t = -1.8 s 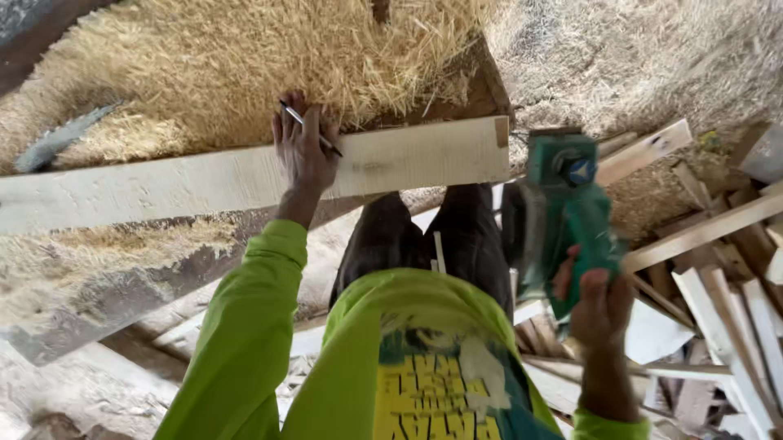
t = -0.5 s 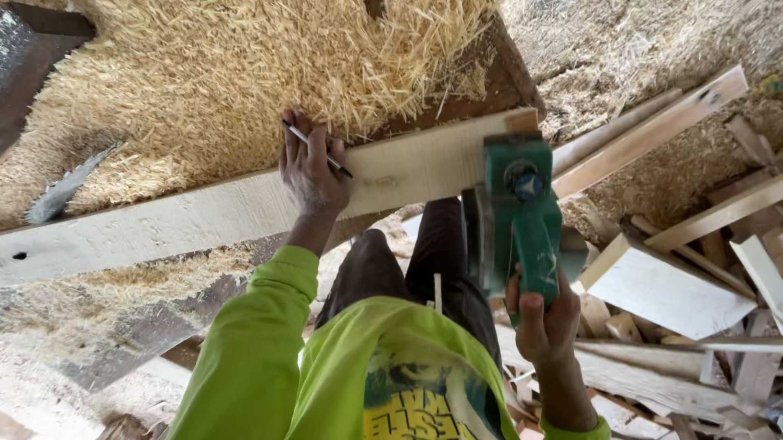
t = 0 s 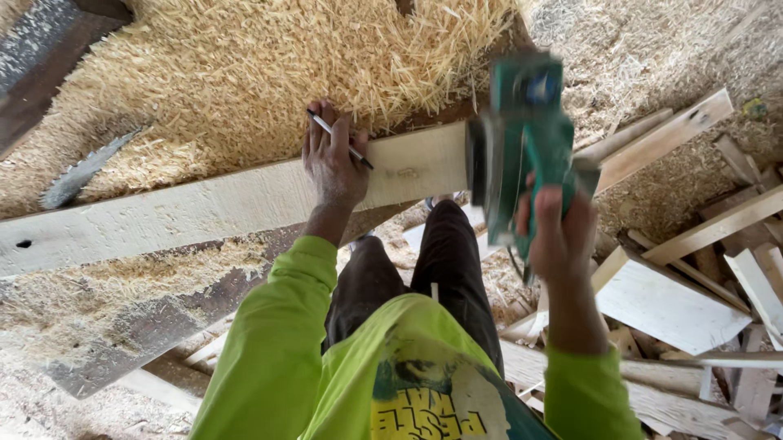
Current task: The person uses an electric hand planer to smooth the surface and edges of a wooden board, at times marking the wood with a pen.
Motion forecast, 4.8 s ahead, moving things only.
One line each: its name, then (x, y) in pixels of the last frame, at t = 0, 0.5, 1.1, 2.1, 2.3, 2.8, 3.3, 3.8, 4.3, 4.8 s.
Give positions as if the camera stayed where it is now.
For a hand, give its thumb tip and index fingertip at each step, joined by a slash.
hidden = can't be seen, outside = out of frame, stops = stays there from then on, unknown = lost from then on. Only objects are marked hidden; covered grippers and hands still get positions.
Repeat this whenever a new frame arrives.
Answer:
green electric hand planer: (526, 159) (499, 176) (464, 233) (420, 170) (414, 168) (387, 204) (509, 243) (431, 263) (366, 194) (360, 257)
long wooden board with knots: (251, 198) (251, 198) (251, 198) (261, 202) (258, 211) (263, 200) (267, 195) (273, 194) (266, 194) (265, 194)
white pen with black tip: (339, 138) (278, 166) (276, 161) (283, 163) (285, 170) (287, 160) (279, 160) (276, 159) (242, 173) (244, 169)
left hand: (358, 132)/(345, 118) (294, 151)/(284, 138) (297, 151)/(284, 136) (298, 152)/(286, 136) (302, 155)/(289, 139) (302, 155)/(295, 141) (297, 151)/(284, 135) (294, 153)/(282, 136) (258, 162)/(249, 144) (259, 162)/(251, 144)
right hand: (551, 198)/(528, 188) (516, 209)/(499, 199) (477, 293)/(470, 267) (434, 209)/(428, 198) (434, 208)/(424, 200) (398, 251)/(395, 234) (551, 287)/(525, 256) (458, 316)/(444, 294) (381, 229)/(379, 215) (371, 311)/(371, 285)

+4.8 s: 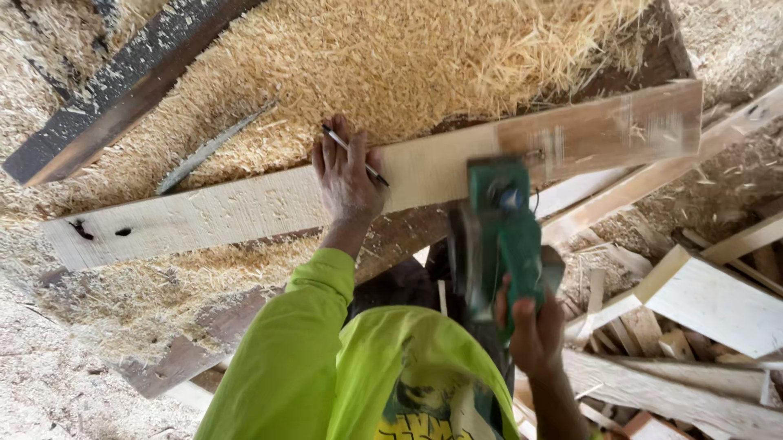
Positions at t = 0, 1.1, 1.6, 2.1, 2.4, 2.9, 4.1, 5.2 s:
green electric hand planer: (502, 240) (455, 186) (454, 240) (500, 212) (491, 232) (512, 218) (650, 287) (603, 208)
long wooden board with knots: (373, 181) (375, 185) (375, 183) (371, 178) (377, 180) (380, 179) (510, 156) (538, 145)
white pen with black tip: (355, 155) (357, 155) (358, 154) (357, 150) (357, 154) (360, 154) (488, 126) (415, 128)
left hand: (374, 147)/(362, 130) (370, 164)/(363, 132) (362, 166)/(364, 133) (367, 170)/(362, 132) (368, 163)/(364, 132) (370, 160)/(364, 132) (505, 189)/(498, 115) (431, 124)/(411, 87)
right hand: (530, 293)/(507, 270) (478, 224)/(464, 216) (474, 297)/(461, 273) (536, 263)/(512, 248) (518, 287)/(499, 265) (541, 260)/(517, 242) (706, 336)/(658, 312) (643, 270)/(601, 249)

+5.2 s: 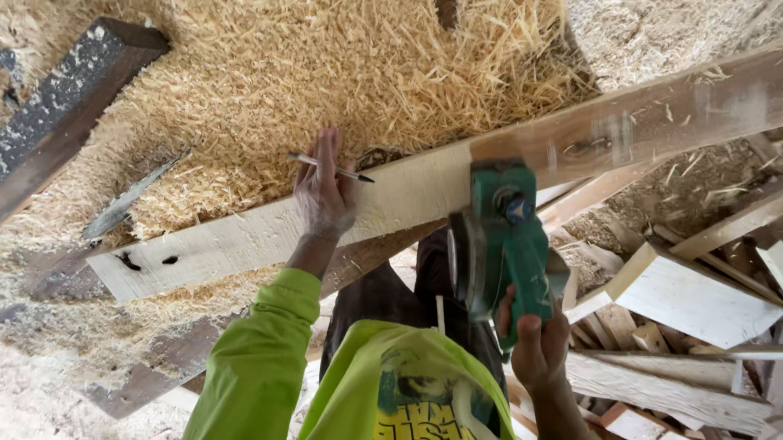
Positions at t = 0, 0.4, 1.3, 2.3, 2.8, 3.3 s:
green electric hand planer: (507, 248) (498, 164) (459, 266) (409, 180) (476, 217) (437, 251)
long wooden board with knots: (453, 181) (437, 174) (434, 184) (436, 182) stops
left hand: (346, 163)/(322, 129) (348, 154)/(337, 131) (352, 161)/(343, 136) (333, 157)/(326, 135) (344, 154)/(338, 139) (341, 158)/(338, 146)
right hand: (533, 315)/(510, 286) (533, 211)/(507, 202) (481, 331)/(469, 301) (432, 242)/(424, 224) (503, 264)/(485, 241) (455, 320)/(447, 286)

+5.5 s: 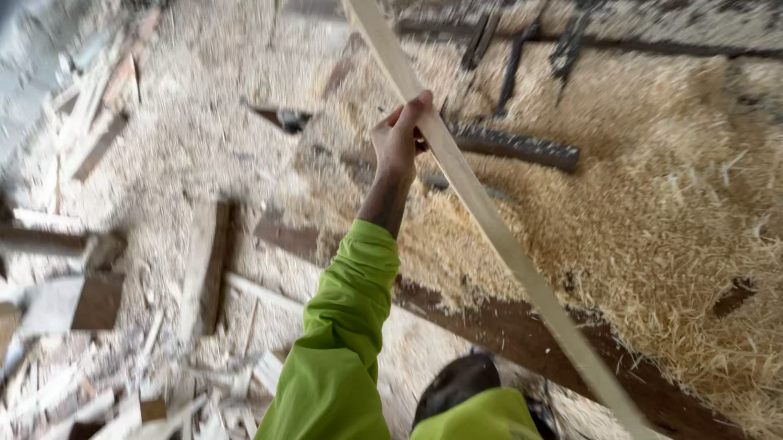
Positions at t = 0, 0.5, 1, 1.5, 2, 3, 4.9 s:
green electric hand planer: hidden hidden outside (504, 294) (391, 246) (426, 280) hidden
long wooden board with knots: (471, 196) (480, 295) (613, 321) stops
left hand: (423, 102)/(429, 113) (424, 250)/(424, 267) (433, 345)/(421, 361) (417, 413)/(421, 415) (441, 414)/(444, 416) (507, 360)/(517, 374) (581, 415)/(585, 418)

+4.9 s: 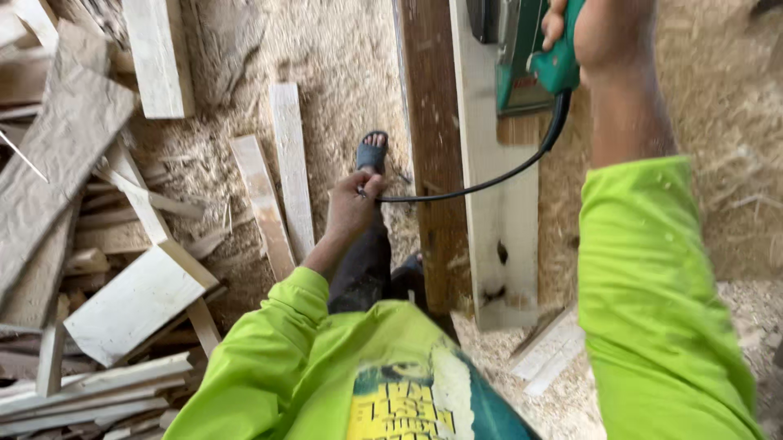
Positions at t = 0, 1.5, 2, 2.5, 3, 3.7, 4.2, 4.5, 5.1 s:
green electric hand planer: hidden (486, 46) (536, 167) (541, 355) (550, 228) outside (533, 108) (547, 294) (528, 281)
white pen with black tip: (362, 192) (385, 230) (376, 248) (428, 330) (395, 298) (400, 182) (366, 243) (393, 307) (382, 308)
left hand: (378, 179)/(377, 185) (398, 211)/(395, 218) (394, 235)/(389, 237) (445, 334)/(435, 332) (414, 291)/(406, 292) (411, 154)/(417, 174) (382, 230)/(379, 238) (410, 300)/(401, 300) (399, 302)/(393, 304)

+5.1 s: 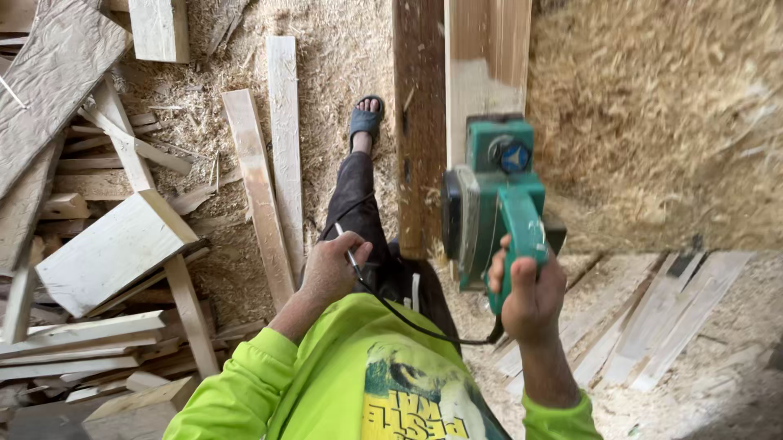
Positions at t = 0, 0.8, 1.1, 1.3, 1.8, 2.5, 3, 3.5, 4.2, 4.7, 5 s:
green electric hand planer: (502, 205) outside (480, 232) (471, 317) (463, 145) (515, 284) (522, 253) outside (496, 208) outside hidden
white pen with black tip: (349, 252) (336, 157) (344, 249) (365, 274) (335, 238) (369, 256) (370, 256) (344, 203) (359, 234) (371, 100) (360, 61)
left hand: (368, 247)/(362, 249) (350, 137)/(351, 150) (360, 245)/(354, 248) (380, 277)/(372, 277) (352, 231)/(346, 233) (392, 265)/(384, 261) (393, 263)/(384, 261) (372, 188)/(367, 192) (381, 236)/(373, 236) (387, 79)/(383, 103) (381, 45)/(383, 67)
right hand: (532, 251)/(506, 232) outside (519, 289)/(501, 265) (496, 385)/(484, 346) (508, 170)/(486, 166) (542, 349)/(517, 320) (544, 321)/(518, 292) outside (518, 268)/(495, 246) outside unknown

